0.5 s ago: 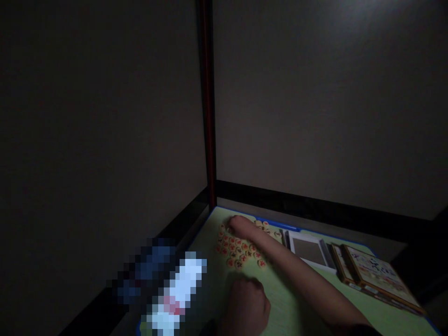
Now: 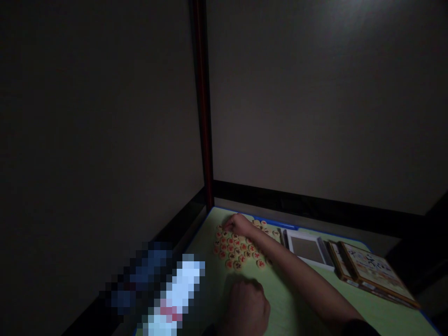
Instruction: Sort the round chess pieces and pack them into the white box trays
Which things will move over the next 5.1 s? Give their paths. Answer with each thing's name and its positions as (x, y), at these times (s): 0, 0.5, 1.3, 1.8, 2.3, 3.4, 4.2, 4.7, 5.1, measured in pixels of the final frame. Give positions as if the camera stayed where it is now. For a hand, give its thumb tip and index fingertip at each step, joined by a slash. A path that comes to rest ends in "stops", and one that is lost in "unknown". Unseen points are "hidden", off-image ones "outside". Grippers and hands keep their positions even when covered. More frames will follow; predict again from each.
right hand: (230, 228)/(224, 230) (231, 228)/(230, 229) (235, 228)/(229, 233) (224, 227)/(222, 227) (228, 225)/(222, 229) (229, 223)/(223, 227) (236, 221)/(227, 222) (236, 224)/(230, 227) (244, 230)/(239, 232)

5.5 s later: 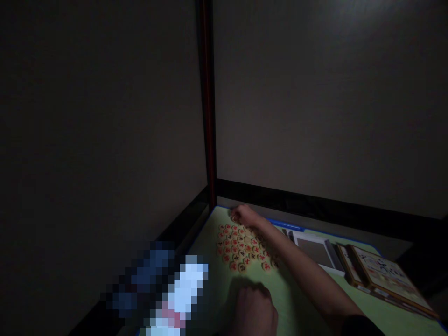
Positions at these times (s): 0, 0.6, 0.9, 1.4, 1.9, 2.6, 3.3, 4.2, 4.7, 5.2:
left hand: (266, 306)/(265, 301) (267, 306)/(265, 306) (275, 311)/(274, 313) (264, 303)/(266, 302) (268, 309)/(268, 302) (268, 311)/(269, 303) (266, 310)/(268, 301) (266, 310)/(269, 302) (266, 308)/(269, 302) (265, 306)/(269, 302)
right hand: (239, 219)/(232, 220) (244, 226)/(239, 229) (249, 240)/(247, 240) (254, 239)/(248, 243) (251, 233)/(249, 235) (253, 230)/(246, 234) (254, 230)/(249, 231) unknown

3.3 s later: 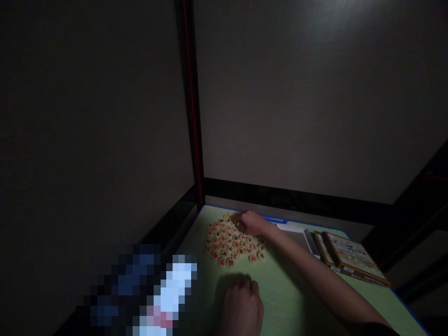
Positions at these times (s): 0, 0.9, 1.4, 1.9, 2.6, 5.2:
round wooden chess piece: hidden hidden hidden (246, 219) (247, 230) hidden
round wooden chess piece: hidden hidden hidden hidden (254, 229) (263, 226)
left hand: (254, 299)/(255, 291) (253, 299)/(256, 291) (253, 297)/(256, 291) (252, 296)/(256, 292) (245, 234)/(246, 227) (216, 220)/(216, 221)

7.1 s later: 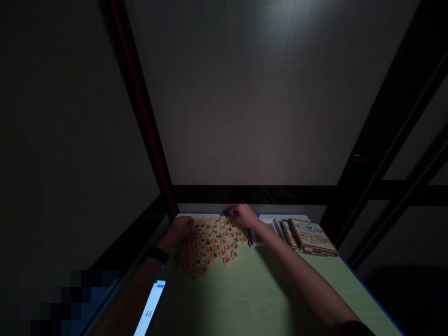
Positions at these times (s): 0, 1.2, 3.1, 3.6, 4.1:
left hand: (191, 224)/(195, 225) (211, 225)/(214, 225) (233, 229)/(236, 228) (209, 219)/(211, 219) (188, 222)/(192, 221)
right hand: (233, 217)/(227, 216) (238, 217)/(233, 218) (241, 216)/(238, 217) (236, 221)/(232, 224) (231, 224)/(228, 225)

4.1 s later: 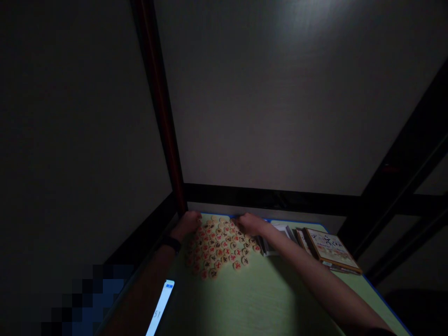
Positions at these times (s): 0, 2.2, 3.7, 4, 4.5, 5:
left hand: (198, 222)/(201, 221) (198, 223)/(201, 225) (219, 225)/(219, 228) (221, 226)/(223, 227) (220, 223)/(223, 226) (221, 220)/(224, 222)
right hand: (242, 228)/(238, 229) (252, 232)/(244, 236) (242, 224)/(237, 227) (242, 224)/(238, 227) (234, 221)/(230, 222) (238, 220)/(229, 222)

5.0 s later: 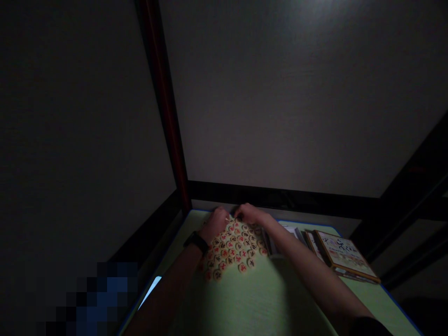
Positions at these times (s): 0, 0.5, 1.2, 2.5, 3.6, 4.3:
left hand: (225, 219)/(228, 222) (224, 222)/(227, 225) (205, 216)/(208, 218) (212, 219)/(218, 219) (214, 217)/(220, 217) (216, 216)/(221, 218)
right hand: (243, 220)/(233, 221) (238, 221)/(232, 222) (244, 221)/(242, 227) (227, 219)/(221, 222) (232, 217)/(226, 219) (258, 217)/(253, 222)

